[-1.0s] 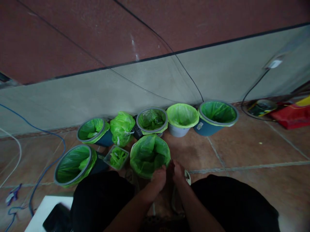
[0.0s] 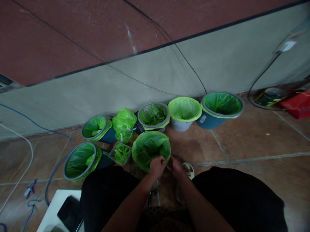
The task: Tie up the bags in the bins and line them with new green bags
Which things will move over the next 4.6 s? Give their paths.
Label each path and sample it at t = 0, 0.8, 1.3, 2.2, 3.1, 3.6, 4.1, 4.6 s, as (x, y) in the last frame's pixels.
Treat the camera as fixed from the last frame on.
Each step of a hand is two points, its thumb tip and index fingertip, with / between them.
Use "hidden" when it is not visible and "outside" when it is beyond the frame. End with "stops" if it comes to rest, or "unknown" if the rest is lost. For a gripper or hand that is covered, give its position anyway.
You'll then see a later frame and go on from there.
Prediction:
left hand: (164, 161)/(166, 163) (163, 161)/(165, 162) (158, 155)/(158, 150) (144, 171)/(148, 168) (160, 150)/(160, 151) (155, 148)/(156, 147) (161, 159)/(162, 161) (157, 159)/(159, 158)

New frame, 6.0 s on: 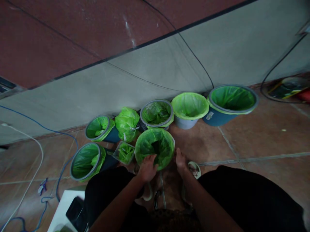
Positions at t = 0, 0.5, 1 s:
left hand: (156, 165)/(157, 156) (163, 159)/(165, 157) (158, 131)/(162, 136)

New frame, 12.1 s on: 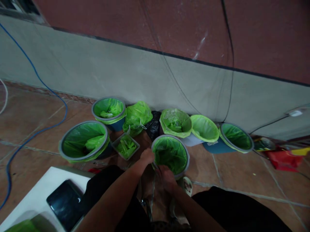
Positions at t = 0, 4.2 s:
round waste bin: (170, 158) (205, 182)
green bin liner bag: (171, 155) (206, 177)
grey bin rim ring: (170, 156) (205, 181)
left hand: (153, 154)/(151, 155) (172, 162)/(173, 161)
right hand: (157, 170)/(156, 169) (183, 164)/(182, 161)

